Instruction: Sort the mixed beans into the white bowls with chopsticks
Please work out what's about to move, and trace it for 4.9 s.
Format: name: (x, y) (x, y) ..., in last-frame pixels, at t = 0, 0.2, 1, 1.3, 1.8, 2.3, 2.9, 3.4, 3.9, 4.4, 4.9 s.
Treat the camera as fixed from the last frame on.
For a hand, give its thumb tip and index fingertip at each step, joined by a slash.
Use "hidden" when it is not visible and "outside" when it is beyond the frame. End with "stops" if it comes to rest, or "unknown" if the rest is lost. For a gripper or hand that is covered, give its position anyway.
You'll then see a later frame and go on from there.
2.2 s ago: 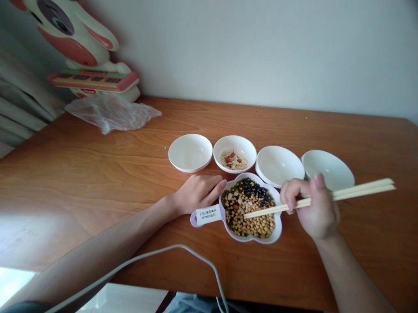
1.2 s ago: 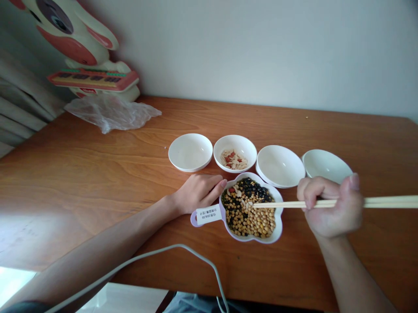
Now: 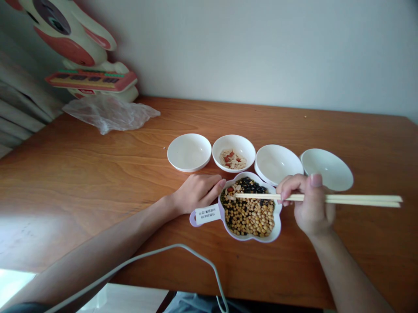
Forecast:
pair of wooden chopsticks: (316, 198) (326, 197) (311, 208) (327, 207) (330, 198) (330, 198) (327, 200) (316, 208) (312, 207) (329, 206) (331, 207)
small red bean: (231, 190) (231, 190) (232, 190) (246, 174) (247, 167) (247, 166) (240, 162) (240, 162) (240, 162) (240, 162) hidden
right hand: (321, 176)/(287, 202) (344, 175)/(295, 196) (306, 188)/(275, 205) (378, 197)/(305, 203) (346, 175)/(297, 187) (344, 174)/(296, 186) (336, 176)/(293, 185) (331, 190)/(283, 209) (311, 189)/(279, 210) (390, 196)/(308, 204) (384, 203)/(305, 200)

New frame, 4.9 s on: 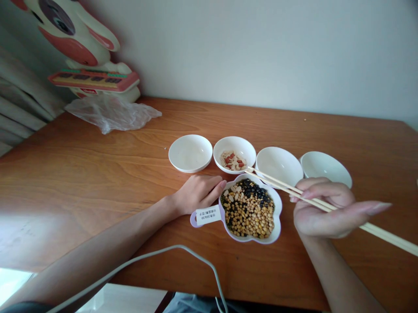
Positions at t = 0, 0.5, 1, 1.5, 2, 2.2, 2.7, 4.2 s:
pair of wooden chopsticks: (330, 209) (311, 202) (322, 208) (329, 209) (303, 209) (307, 210) (334, 211) (315, 212)
right hand: (382, 206)/(305, 202) (323, 186)/(281, 189) (330, 188)/(287, 193) (339, 187)/(289, 202) (315, 196)/(272, 210) (313, 195)/(274, 211) (400, 223)/(309, 204) (306, 188)/(281, 194)

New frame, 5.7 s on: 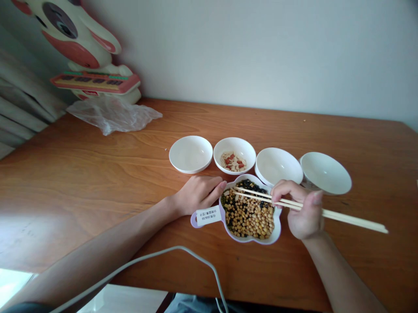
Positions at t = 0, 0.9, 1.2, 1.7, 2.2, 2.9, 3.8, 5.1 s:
pair of wooden chopsticks: (310, 210) (321, 202) (323, 205) (302, 216) (304, 213) (297, 210) (324, 220) (321, 211)
right hand: (317, 195)/(275, 206) (338, 186)/(289, 191) (330, 184)/(284, 193) (305, 209)/(266, 213) (317, 199)/(269, 212) (309, 198)/(266, 209) (337, 200)/(287, 212) (334, 195)/(287, 216)

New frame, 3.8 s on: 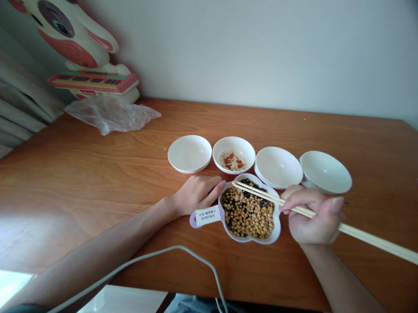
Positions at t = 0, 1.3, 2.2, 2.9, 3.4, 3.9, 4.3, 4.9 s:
pair of wooden chopsticks: (324, 220) (320, 211) (323, 209) (308, 219) (311, 230) (308, 230) (309, 232) (319, 233)
right hand: (337, 199)/(286, 212) (333, 194)/(286, 215) (337, 192)/(285, 205) (310, 209)/(272, 211) (293, 217)/(270, 219) (287, 217)/(268, 218) (289, 215)/(268, 219) (304, 221)/(275, 218)

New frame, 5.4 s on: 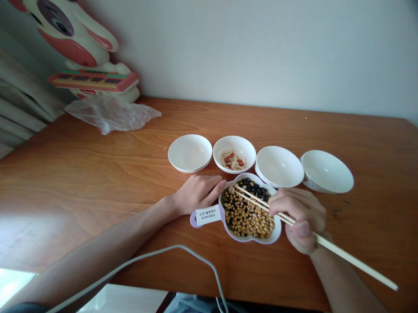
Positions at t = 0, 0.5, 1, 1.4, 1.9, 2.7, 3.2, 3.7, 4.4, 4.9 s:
pair of wooden chopsticks: (315, 237) (310, 211) (313, 223) (318, 216) (311, 215) (329, 201) (326, 212) (307, 221) (328, 226) (318, 207)
right hand: (295, 225)/(271, 219) (322, 198)/(276, 209) (308, 209)/(271, 215) (329, 203)/(278, 210) (306, 199)/(272, 211) (339, 180)/(292, 186) (334, 193)/(284, 204) (296, 209)/(268, 212) (347, 215)/(286, 211) (317, 184)/(281, 192)

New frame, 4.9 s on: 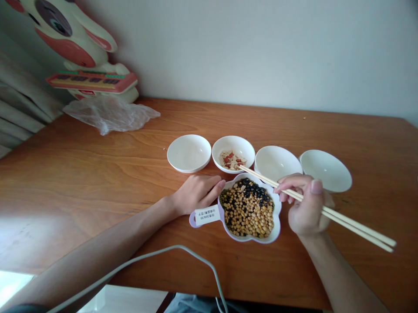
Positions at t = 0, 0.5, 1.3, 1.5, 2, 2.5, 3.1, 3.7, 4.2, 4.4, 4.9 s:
pair of wooden chopsticks: (316, 206) (328, 218) (311, 216) (312, 216) (329, 218) (329, 218) (328, 224) (318, 215) (332, 218) (323, 212) (314, 211)
right hand: (316, 184)/(280, 192) (335, 200)/(286, 205) (302, 198)/(274, 208) (296, 195)/(273, 207) (338, 205)/(286, 209) (321, 199)/(285, 209) (335, 211)/(286, 214) (322, 197)/(284, 195) (354, 206)/(293, 206) (337, 200)/(284, 205) (309, 194)/(275, 204)

